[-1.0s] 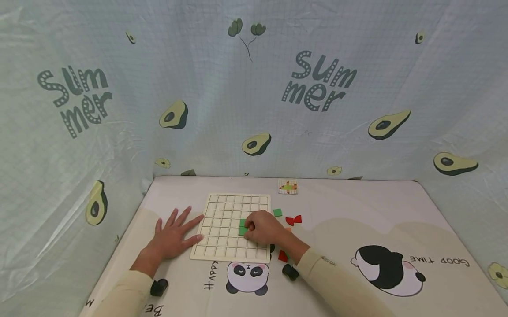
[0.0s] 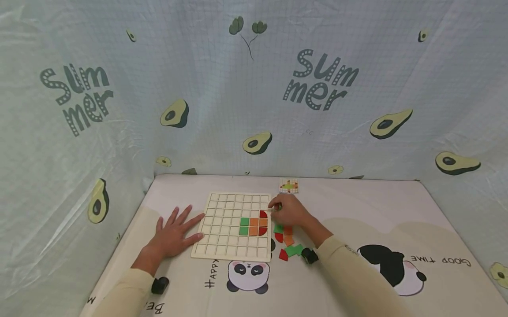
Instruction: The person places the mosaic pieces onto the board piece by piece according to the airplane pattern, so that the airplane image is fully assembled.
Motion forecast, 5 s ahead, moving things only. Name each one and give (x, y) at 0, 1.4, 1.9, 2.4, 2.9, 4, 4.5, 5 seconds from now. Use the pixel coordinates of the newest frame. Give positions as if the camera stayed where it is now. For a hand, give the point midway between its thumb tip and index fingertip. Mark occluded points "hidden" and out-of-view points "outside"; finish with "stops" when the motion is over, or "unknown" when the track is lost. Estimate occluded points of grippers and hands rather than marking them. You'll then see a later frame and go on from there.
green square tile: (278, 210) (269, 213) (258, 217) (251, 218) (243, 219) (237, 220) stops
right hand: (266, 212) (268, 215) (257, 218) (250, 218) (243, 220) (236, 221) (240, 219) (268, 225)

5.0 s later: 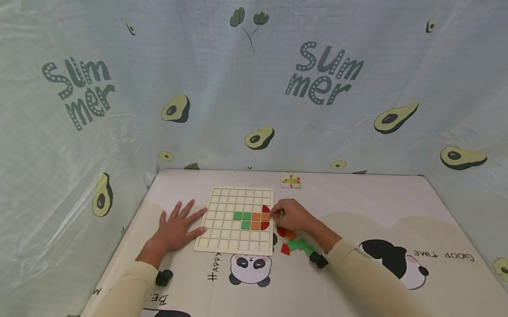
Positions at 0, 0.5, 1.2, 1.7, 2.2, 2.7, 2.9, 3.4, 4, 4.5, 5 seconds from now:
green square tile: hidden (280, 224) (279, 224) (276, 220) (265, 218) (254, 216) (252, 215) (244, 216) (237, 216) (233, 216) (229, 215)
right hand: (270, 220) (278, 225) (280, 225) (277, 221) (266, 219) (256, 216) (253, 215) (247, 217) (240, 217) (234, 217) (231, 216)

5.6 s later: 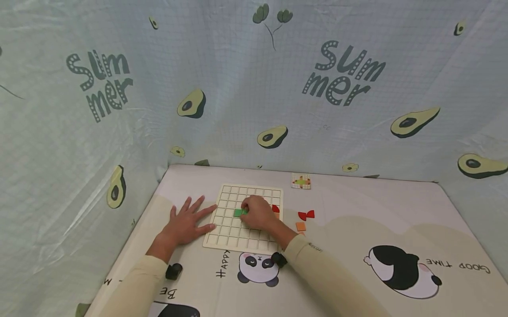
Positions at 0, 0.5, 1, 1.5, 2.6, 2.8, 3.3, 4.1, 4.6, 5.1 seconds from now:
green square tile: (302, 247) (302, 247) (302, 247) (302, 247) (301, 246) (298, 243) (285, 239) (267, 235) (257, 233) (249, 230)
right hand: (239, 213) (254, 215) (284, 235) (297, 247) (298, 249) (295, 246) (283, 241) (265, 236) (254, 234) (247, 231)

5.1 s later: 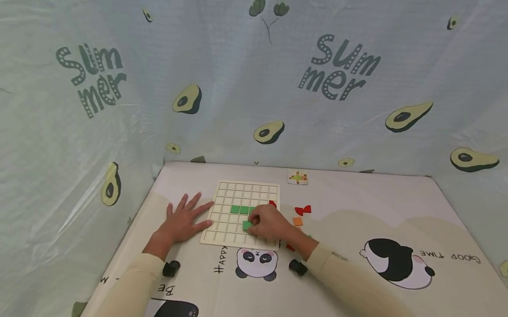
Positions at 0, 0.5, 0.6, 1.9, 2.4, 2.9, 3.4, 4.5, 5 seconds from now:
green square tile: (316, 250) (316, 250) (316, 250) (316, 250) (316, 250) (315, 249) (313, 247) (286, 235) (275, 234)
right hand: (245, 226) (242, 221) (241, 221) (266, 224) (307, 241) (314, 249) (310, 249) (284, 238) (272, 237)

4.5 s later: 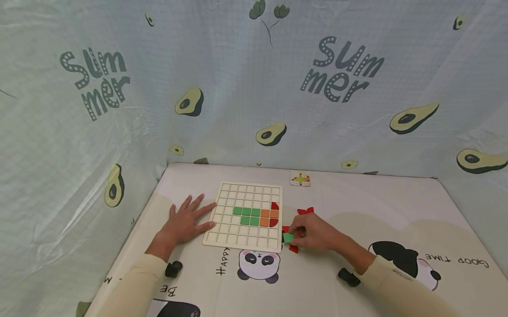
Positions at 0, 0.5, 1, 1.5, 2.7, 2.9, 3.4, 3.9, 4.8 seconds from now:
green square tile: (288, 238) (277, 236) (267, 232) (258, 229) (242, 222) (241, 221) (237, 218) stops
right hand: (286, 241) (274, 239) (264, 235) (256, 231) (240, 225) (239, 224) (235, 221) stops

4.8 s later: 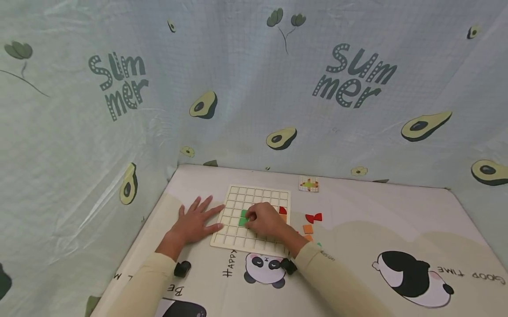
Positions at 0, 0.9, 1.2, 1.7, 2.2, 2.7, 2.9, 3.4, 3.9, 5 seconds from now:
green square tile: (319, 246) (319, 246) (319, 246) (318, 247) (318, 247) (311, 247) (307, 248) (295, 246) (284, 246) (263, 242)
right hand: (243, 222) (282, 233) (298, 239) (314, 247) (315, 249) (307, 251) (303, 250) (292, 249) (281, 248) (261, 244)

